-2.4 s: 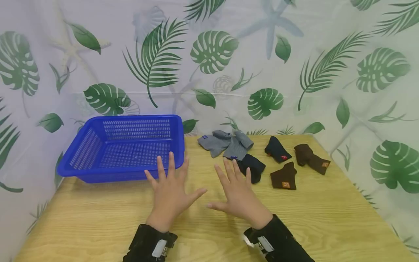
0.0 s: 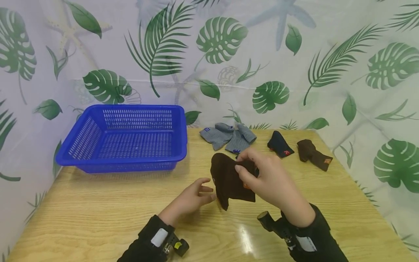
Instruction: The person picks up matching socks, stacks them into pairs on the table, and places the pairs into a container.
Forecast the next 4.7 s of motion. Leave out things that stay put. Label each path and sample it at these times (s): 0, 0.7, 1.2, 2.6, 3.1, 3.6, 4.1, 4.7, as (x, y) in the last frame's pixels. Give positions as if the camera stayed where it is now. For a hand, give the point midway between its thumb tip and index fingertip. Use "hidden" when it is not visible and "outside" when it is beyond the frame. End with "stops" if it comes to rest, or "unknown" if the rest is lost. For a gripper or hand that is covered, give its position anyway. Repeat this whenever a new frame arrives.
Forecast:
brown sock with orange logo: (228, 178) (225, 173) (221, 174) (213, 192) (214, 192) (212, 193) (210, 198) (206, 201)
left hand: (219, 182) (217, 180) (196, 173) (190, 207) (190, 203) (187, 188) (185, 181) (183, 178)
right hand: (242, 163) (246, 158) (258, 161) (245, 199) (245, 202) (249, 186) (240, 176) (239, 176)

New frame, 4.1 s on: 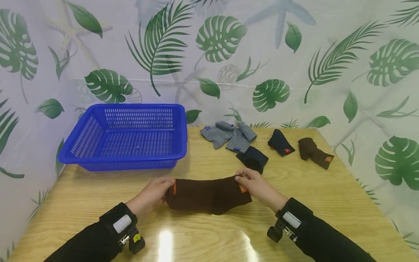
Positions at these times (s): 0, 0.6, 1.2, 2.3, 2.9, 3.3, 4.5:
brown sock with orange logo: (315, 152) (315, 152) (315, 152) (315, 152) (315, 152) (309, 149) (278, 147)
left hand: (185, 179) (184, 176) (209, 206) (190, 197) (188, 194) (188, 192) (199, 190)
right hand: (240, 174) (239, 175) (213, 205) (230, 194) (297, 149) (318, 148) (288, 143)

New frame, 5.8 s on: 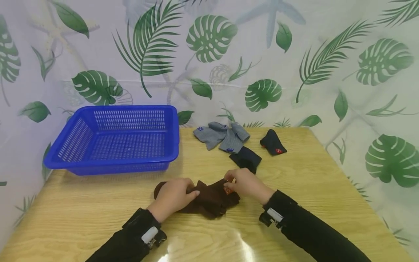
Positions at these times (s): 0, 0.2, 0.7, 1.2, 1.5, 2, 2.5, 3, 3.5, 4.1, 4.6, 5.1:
brown sock with orange logo: (212, 197) (212, 197) (209, 193) (198, 190) (199, 198) (198, 199) (198, 199) (206, 197) (205, 203) (205, 203) (200, 203) (200, 201)
left hand: (203, 187) (205, 189) (199, 186) (193, 174) (191, 184) (183, 202) (186, 203) (183, 187) (183, 190) (187, 198) (169, 188) (169, 186)
right hand: (230, 178) (229, 179) (233, 175) (232, 173) (230, 180) (233, 197) (233, 196) (238, 179) (239, 185) (240, 192) (238, 192) (238, 187)

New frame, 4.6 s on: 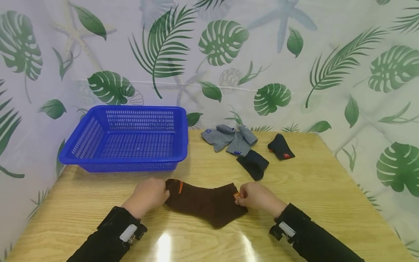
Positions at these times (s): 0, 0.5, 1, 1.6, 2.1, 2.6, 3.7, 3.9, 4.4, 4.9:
brown sock with orange logo: (203, 199) (203, 199) (203, 199) (203, 199) (203, 199) (203, 199) (203, 199) (201, 200) (192, 192) (153, 161)
brown sock with orange logo: (207, 204) (207, 202) (203, 200) (204, 199) (204, 199) (204, 199) (204, 200) (204, 201) (197, 192) (160, 161)
left hand: (177, 188) (176, 186) (171, 186) (210, 211) (207, 214) (201, 189) (179, 185) (178, 185) (169, 180) (131, 146)
right hand: (244, 195) (245, 190) (240, 187) (220, 212) (223, 227) (224, 195) (243, 190) (242, 190) (233, 175) (203, 155)

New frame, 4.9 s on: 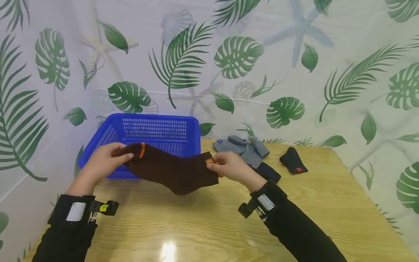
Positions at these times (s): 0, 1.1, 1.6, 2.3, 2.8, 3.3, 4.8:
brown sock with orange logo: (172, 172) (203, 229) (219, 235) (200, 211) (196, 208) (195, 209) (171, 161)
brown sock with orange logo: (173, 170) (204, 226) (219, 232) (200, 209) (197, 207) (196, 207) (172, 160)
blue plastic basket: (145, 144) (145, 144) (145, 144) (145, 144) (145, 144) (145, 144) (161, 168)
left hand: (146, 153) (172, 206) (184, 216) (179, 187) (170, 193) (185, 183) (169, 179)
right hand: (215, 165) (249, 209) (267, 214) (229, 188) (229, 185) (222, 191) (191, 182)

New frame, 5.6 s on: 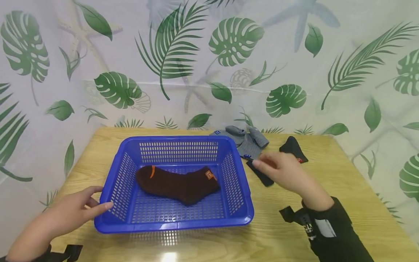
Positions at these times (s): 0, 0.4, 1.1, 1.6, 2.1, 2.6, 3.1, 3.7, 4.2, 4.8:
blue plastic basket: (175, 184) (175, 181) (159, 152) stops
navy sock with red logo: (261, 174) (261, 174) (261, 174) (262, 169) (247, 189) (253, 206) (229, 204) (220, 203) (213, 216) (215, 216)
left hand: (123, 189) (124, 187) (112, 160) (157, 162) (213, 181) (240, 183) (231, 175) (202, 179) (183, 215) (184, 209)
right hand: (254, 164) (248, 191) (225, 162) (263, 165) (256, 179) (251, 174) (238, 174) (243, 204) (247, 207) (249, 216)

